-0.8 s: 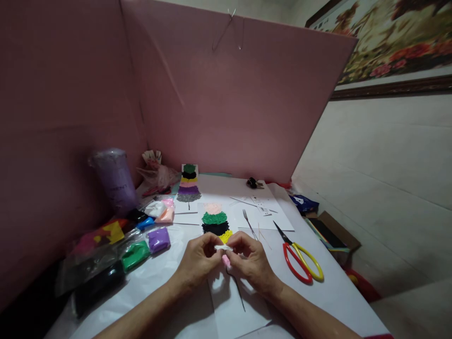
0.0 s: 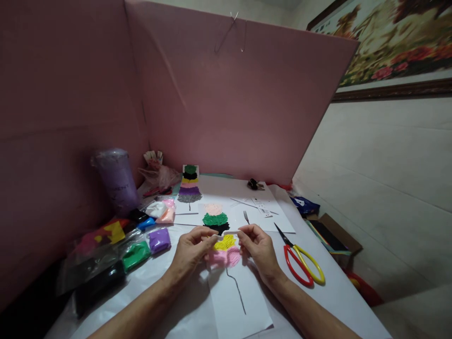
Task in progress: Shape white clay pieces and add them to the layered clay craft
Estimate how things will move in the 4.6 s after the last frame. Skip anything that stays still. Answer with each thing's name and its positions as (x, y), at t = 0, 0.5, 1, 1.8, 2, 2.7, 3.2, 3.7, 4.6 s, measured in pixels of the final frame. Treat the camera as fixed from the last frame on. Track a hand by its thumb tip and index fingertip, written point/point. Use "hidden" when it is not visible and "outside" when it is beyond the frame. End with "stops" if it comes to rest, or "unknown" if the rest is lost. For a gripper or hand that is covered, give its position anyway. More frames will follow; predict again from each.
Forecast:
white clay piece: (227, 234) (225, 243) (225, 238) (226, 245) (226, 245) (226, 238) (229, 239) (226, 245) (226, 233)
left hand: (219, 235)/(218, 236) (227, 244)/(227, 244) (218, 233)/(217, 237) (229, 246)/(228, 245) (229, 248)/(229, 248) (218, 236)/(213, 240) (225, 241)/(223, 233) (228, 247)/(227, 245) (214, 230)/(211, 235)
right hand: (238, 231)/(239, 232) (229, 247)/(231, 244) (236, 236)/(240, 240) (227, 248)/(226, 246) (228, 247)/(225, 246) (241, 236)/(243, 238) (235, 236)/(234, 235) (226, 250)/(225, 245) (242, 229)/(243, 230)

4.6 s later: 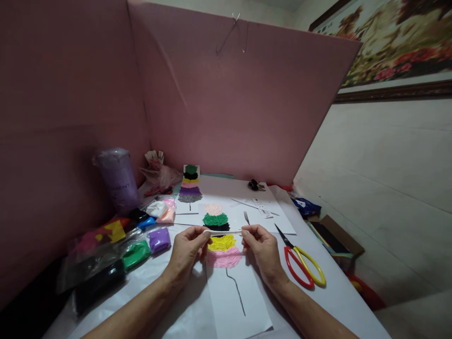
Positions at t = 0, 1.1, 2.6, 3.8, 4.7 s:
white clay piece: (225, 234) (228, 243) (227, 244) (225, 235) (231, 253)
left hand: (213, 230)/(211, 235) (228, 245)/(222, 250) (226, 247)/(222, 238) (214, 233)/(210, 235) (231, 251)/(231, 248)
right hand: (242, 229)/(242, 230) (229, 244)/(230, 246) (226, 245)/(226, 243) (242, 230)/(244, 236) (230, 242)/(230, 247)

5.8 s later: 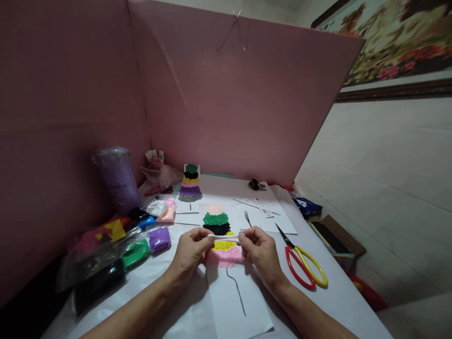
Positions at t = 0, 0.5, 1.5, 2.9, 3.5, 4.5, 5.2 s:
white clay piece: (225, 237) (227, 232) (227, 246) (229, 244) (228, 236) (229, 246) (229, 237)
left hand: (218, 236)/(214, 239) (214, 232)/(211, 225) (230, 248)/(223, 250) (228, 245)/(227, 246) (219, 232)/(214, 239) (228, 243)/(228, 245) (219, 234)/(213, 239)
right hand: (238, 233)/(242, 238) (243, 227)/(244, 229) (229, 246)/(227, 249) (227, 251)/(229, 242) (243, 232)/(246, 235) (227, 256)/(227, 243) (242, 234)/(244, 236)

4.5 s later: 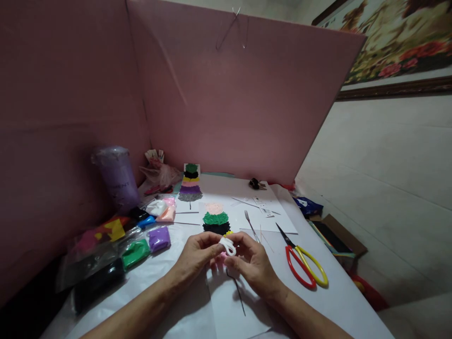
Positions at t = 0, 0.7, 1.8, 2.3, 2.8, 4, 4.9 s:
white clay piece: (228, 246) (228, 236) (229, 242) (229, 241) (229, 230) (229, 238) (229, 243)
left hand: (227, 243)/(227, 245) (218, 234)/(212, 239) (230, 243)/(228, 247) (228, 242)/(221, 246) (213, 228)/(209, 235) (221, 234)/(218, 238) (228, 242)/(228, 240)
right hand: (226, 256)/(226, 243) (242, 234)/(243, 236) (229, 246)/(227, 242) (233, 241)/(233, 242) (249, 226)/(249, 231) (240, 234)/(241, 235) (227, 252)/(226, 242)

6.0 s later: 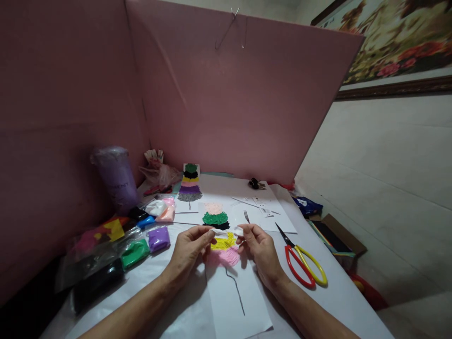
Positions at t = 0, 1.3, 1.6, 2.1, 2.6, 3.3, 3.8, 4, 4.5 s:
white clay piece: (225, 233) (227, 241) (225, 242) (225, 243) (225, 238) (225, 243) stops
left hand: (216, 230)/(215, 231) (224, 240)/(224, 234) (224, 242)/(225, 236) (226, 246)/(227, 243) (217, 235)/(213, 238) (225, 244)/(224, 241) (227, 244)/(228, 246) (227, 243)/(226, 246) (226, 242)/(219, 246)
right hand: (243, 225)/(239, 229) (230, 239)/(229, 237) (229, 241)/(227, 241) (227, 244)/(226, 244) (239, 235)/(242, 238) (223, 250)/(225, 240) (228, 244)/(224, 242) (226, 250)/(224, 243) (227, 243)/(231, 246)

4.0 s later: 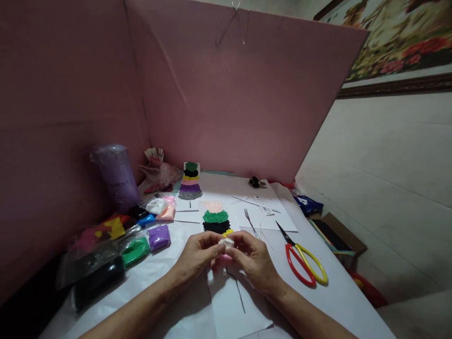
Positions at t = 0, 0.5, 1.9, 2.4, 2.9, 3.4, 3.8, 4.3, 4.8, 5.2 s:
white clay piece: (227, 243) (226, 242) (226, 242) (226, 241) (226, 228) (228, 235) (227, 243) (226, 244) (226, 245) (226, 240)
left hand: (229, 242)/(227, 244) (228, 240)/(220, 244) (227, 245)/(228, 241) (223, 240)/(217, 244) (211, 225)/(205, 227) (225, 239)/(224, 241) (225, 244)/(222, 235) (229, 247)/(227, 244) (230, 247)/(229, 248) (227, 240)/(219, 244)
right hand: (227, 248)/(225, 242) (229, 242)/(233, 245) (226, 247)/(225, 244) (231, 241)/(233, 245) (246, 226)/(246, 230) (228, 247)/(230, 234) (226, 248)/(226, 247) (227, 246)/(229, 248) (227, 246)/(227, 250) (232, 239)/(237, 246)

